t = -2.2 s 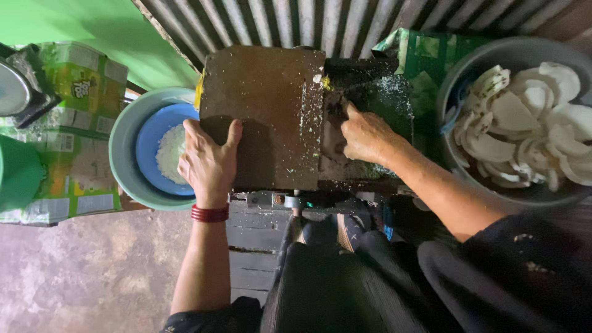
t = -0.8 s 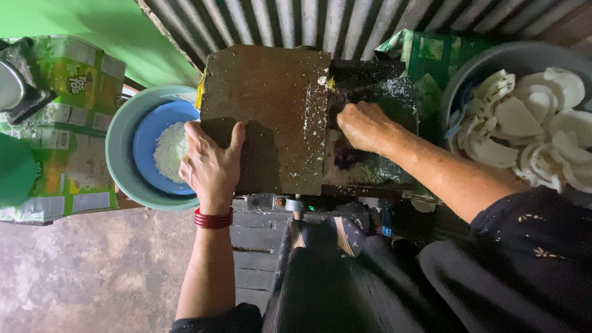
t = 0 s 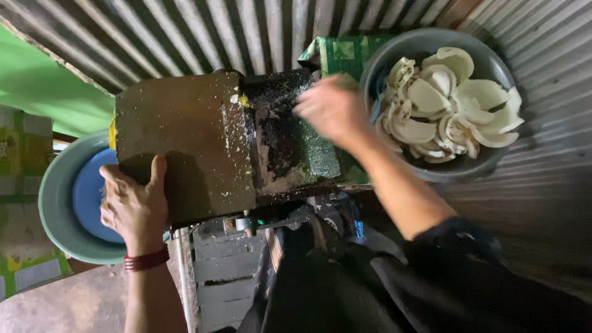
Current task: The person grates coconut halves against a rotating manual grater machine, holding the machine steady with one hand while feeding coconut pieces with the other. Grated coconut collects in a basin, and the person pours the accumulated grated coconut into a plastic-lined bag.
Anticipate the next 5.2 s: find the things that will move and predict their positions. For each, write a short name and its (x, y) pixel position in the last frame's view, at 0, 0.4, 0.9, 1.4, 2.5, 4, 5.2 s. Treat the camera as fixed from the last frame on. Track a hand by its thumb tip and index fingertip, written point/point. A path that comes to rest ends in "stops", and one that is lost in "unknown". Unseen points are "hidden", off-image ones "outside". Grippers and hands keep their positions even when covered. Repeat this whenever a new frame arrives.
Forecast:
white coconut piece: hidden (438, 80) (277, 122) hidden hidden hidden hidden
right hand: (306, 109)/(308, 102) (423, 103)/(431, 93) (302, 122)/(277, 110) (288, 137)/(291, 139) (288, 136)/(288, 130) (288, 137)/(291, 138) (440, 66)/(448, 58)

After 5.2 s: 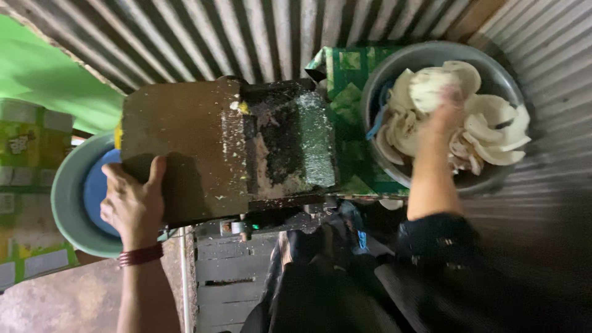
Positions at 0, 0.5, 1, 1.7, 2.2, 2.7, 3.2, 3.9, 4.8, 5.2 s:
white coconut piece: (430, 89) (295, 155) hidden hidden hidden hidden hidden hidden hidden hidden
right hand: (444, 79)/(453, 72) (295, 161)/(282, 137) (291, 173)/(288, 165) (289, 147)/(289, 144) (286, 147)/(288, 143) (281, 149)/(280, 141) (287, 152)/(288, 148) (282, 154)/(276, 147) (284, 162)/(284, 160) (289, 153)/(288, 154)

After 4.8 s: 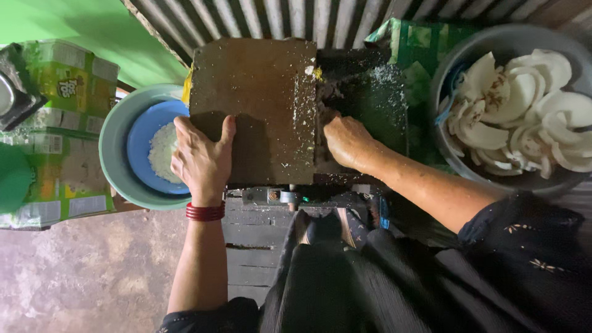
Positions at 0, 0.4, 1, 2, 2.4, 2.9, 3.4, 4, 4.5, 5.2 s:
white coconut piece: (482, 78) (482, 78) (482, 78) (482, 78) (482, 78) (482, 78) (482, 78) (500, 87) (365, 115) hidden
right hand: (338, 139)/(337, 137) (343, 131)/(341, 131) (355, 142)/(357, 142) (344, 140)/(348, 144) (343, 138)/(345, 139) (340, 139)/(344, 143) (432, 77)/(425, 70) (523, 80)/(538, 61) (387, 108)/(369, 89) (349, 135)/(355, 134)

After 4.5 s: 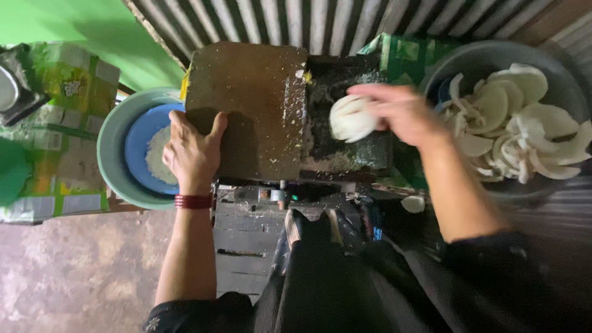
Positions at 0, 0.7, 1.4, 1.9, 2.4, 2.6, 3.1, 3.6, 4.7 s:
right hand: (373, 112)/(357, 94) (339, 138)/(345, 137) (344, 136)/(347, 134) (337, 136)/(333, 132) (336, 138)/(339, 142) (335, 138)/(337, 141) (330, 133)/(333, 136) (320, 116)/(323, 109) (339, 130)/(332, 108)

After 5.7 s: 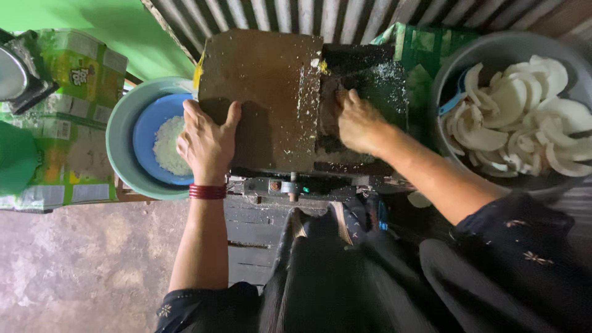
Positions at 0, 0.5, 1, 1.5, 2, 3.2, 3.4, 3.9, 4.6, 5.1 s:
right hand: (355, 129)/(357, 123) (355, 124)/(354, 117) (352, 124)/(352, 127) (351, 129)/(353, 128) (347, 123)/(342, 115) (349, 128)/(351, 131) (347, 129)/(348, 130) (346, 129)/(345, 133) (345, 135)/(344, 138) (335, 131)/(334, 135)

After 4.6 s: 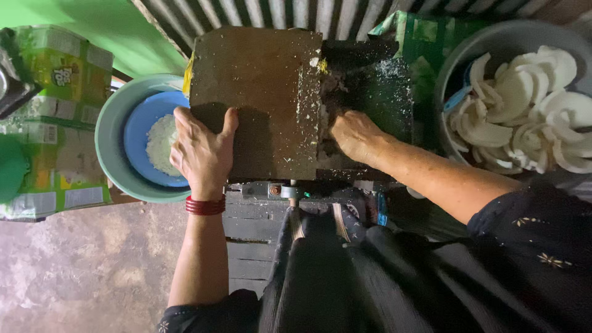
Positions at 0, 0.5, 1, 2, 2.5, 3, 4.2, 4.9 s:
blue plastic basin: (165, 139) (165, 139) (165, 139) (165, 139) (165, 139) (159, 134) (149, 132) (132, 139)
turquoise plastic spoon: (457, 98) (457, 98) (466, 74) (417, 196) (283, 170) (176, 148) (228, 167) (220, 181)
left hand: (235, 112)/(193, 118) (231, 115)/(185, 117) (234, 114)/(178, 112) (247, 157)/(230, 110) (200, 100)/(203, 96) (135, 121)/(133, 106) (120, 151)/(134, 139) (119, 142)/(114, 135)
right hand: (345, 134)/(344, 137) (335, 130)/(334, 134) (467, 83)/(465, 98) (400, 165)/(401, 174) (372, 166)/(381, 172) (167, 165)/(164, 166) (205, 176)/(211, 180) (192, 196)/(208, 187)

